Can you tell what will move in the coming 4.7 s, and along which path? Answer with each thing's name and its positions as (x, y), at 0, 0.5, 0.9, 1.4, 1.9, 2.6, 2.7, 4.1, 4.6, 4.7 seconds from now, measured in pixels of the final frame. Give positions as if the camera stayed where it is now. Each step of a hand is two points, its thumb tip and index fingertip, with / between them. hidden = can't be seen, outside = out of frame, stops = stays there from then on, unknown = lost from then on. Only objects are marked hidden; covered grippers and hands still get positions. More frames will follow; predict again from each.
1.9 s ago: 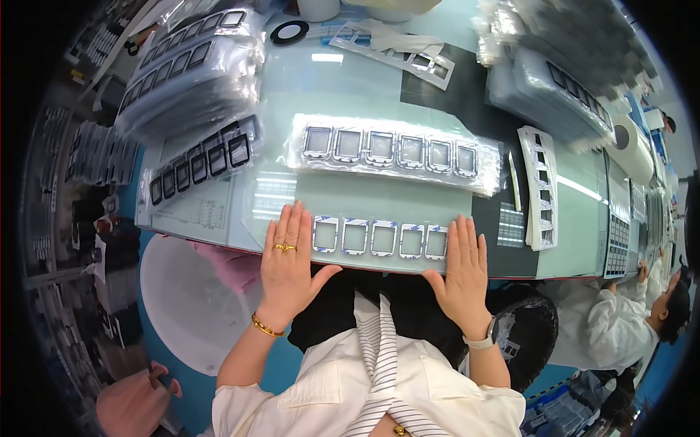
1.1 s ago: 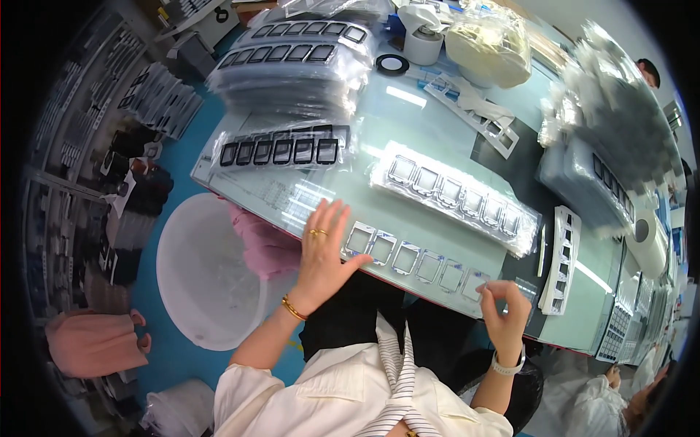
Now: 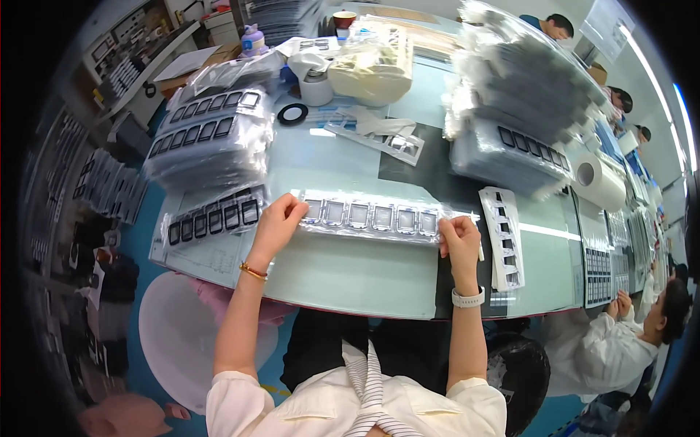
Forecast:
clear strip of six black screen lenses: (209, 223) (209, 223) (209, 222) (285, 283) (345, 286) stops
left hand: (305, 205)/(298, 215) (289, 211)/(277, 204) (252, 228)/(243, 202) (328, 291)/(334, 273) (398, 308)/(406, 290) (409, 310)/(413, 306) (410, 310)/(412, 308) (301, 265)/(309, 261) (176, 271)/(182, 254) (172, 272)/(178, 254)
right hand: (442, 219)/(445, 228) (463, 234)/(463, 240) (415, 286)/(418, 288) (410, 291)/(413, 289) (428, 305)/(431, 302) (421, 310)/(426, 309) (421, 311)/(426, 310) (436, 288)/(444, 292) stops

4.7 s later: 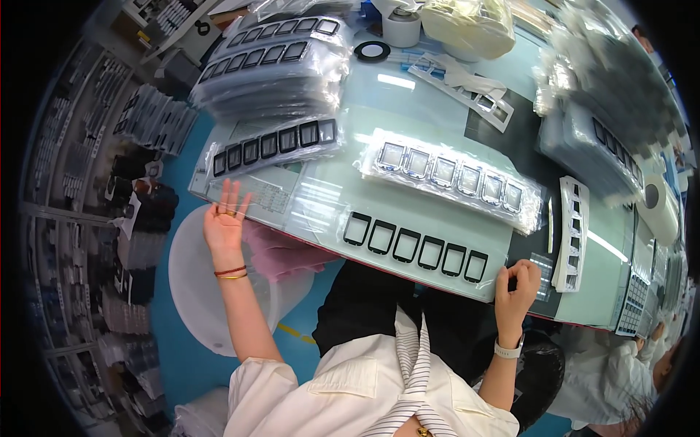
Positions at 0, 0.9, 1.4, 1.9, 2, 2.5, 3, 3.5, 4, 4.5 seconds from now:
white adhesive gasket backing sheet: (575, 233) (574, 232) (463, 289) (420, 314) (422, 314) (418, 321) (416, 329) (427, 315) stops
white and blue adhesive gasket: hidden hidden hidden (465, 313) (469, 314) (466, 319) (497, 277) (476, 270) stops
left hand: (215, 204)/(225, 185) (180, 207)/(186, 193) (340, 238)/(348, 179) (424, 300)/(447, 277) (426, 302)/(453, 285) (430, 302)/(447, 297) (441, 308)/(442, 299) (454, 300)/(460, 287) stops
right hand: (503, 270)/(510, 277) (567, 259)/(575, 255) (508, 320)/(505, 311) (495, 287)/(501, 269) (496, 294)/(502, 279) (476, 308)/(480, 304) (504, 277)/(506, 276) (489, 260)/(491, 259) stops

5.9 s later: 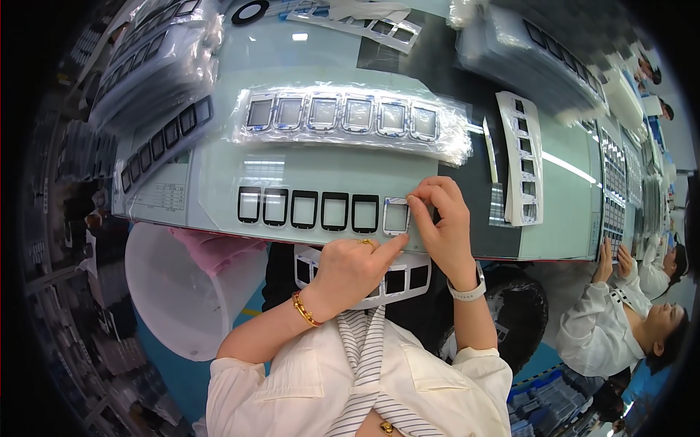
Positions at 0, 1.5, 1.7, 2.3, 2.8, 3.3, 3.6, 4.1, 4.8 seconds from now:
white adhesive gasket backing sheet: (362, 281) (353, 293) (348, 289) (327, 274) (322, 274) (322, 273) (321, 272) (331, 274) (332, 274)
white and blue adhesive gasket: hidden (378, 288) (370, 285) (371, 215) stops
left hand: (391, 254)/(401, 240) (374, 261)/(350, 268) (367, 257)/(342, 265) (358, 252)/(350, 248) (360, 252)/(357, 242) (355, 248)/(356, 235) (356, 247)/(356, 237) (369, 249)/(374, 239) (372, 248)/(375, 238)
right hand: (413, 199)/(415, 197) (386, 275)/(391, 267) (384, 267)/(385, 259) (393, 203)/(394, 200) (383, 200)/(386, 198) (384, 199)/(387, 198) (383, 200)/(387, 197) (385, 203)/(388, 199) (385, 197)/(381, 186)

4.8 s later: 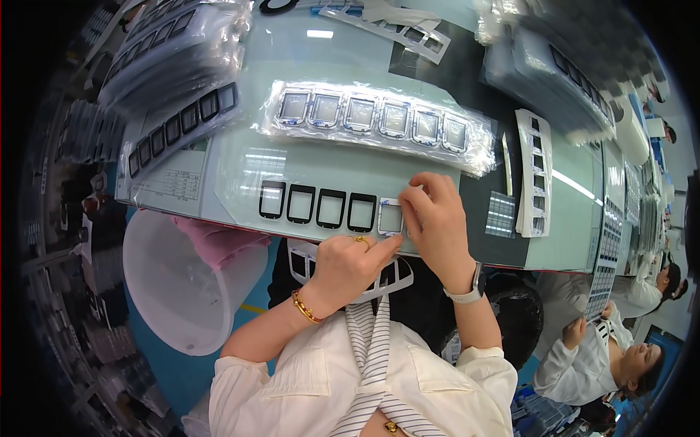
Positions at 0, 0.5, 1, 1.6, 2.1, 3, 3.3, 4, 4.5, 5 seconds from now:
white adhesive gasket backing sheet: (351, 274) (360, 290) (346, 298) (342, 276) (344, 275) (341, 276) (342, 278) (344, 278) (347, 294) (339, 287)
white and blue adhesive gasket: hidden (386, 279) (366, 282) (364, 217) stops
left hand: (392, 251)/(397, 241) (377, 263)/(374, 240) (357, 265)/(353, 261) (349, 250)/(350, 239) (350, 249)/(350, 238) (363, 250)/(369, 238) (365, 247)/(370, 237) (366, 247)/(370, 238) (366, 266)/(362, 244) (332, 267)/(327, 262)
right hand: (408, 202)/(407, 190) (407, 265)/(403, 257) (384, 269)/(382, 262) (385, 202)/(386, 200) (382, 201)/(385, 199) (382, 202)/(384, 199) (384, 198)/(385, 195) (397, 209)/(383, 194) (381, 270)/(373, 262) (367, 264)/(360, 254)

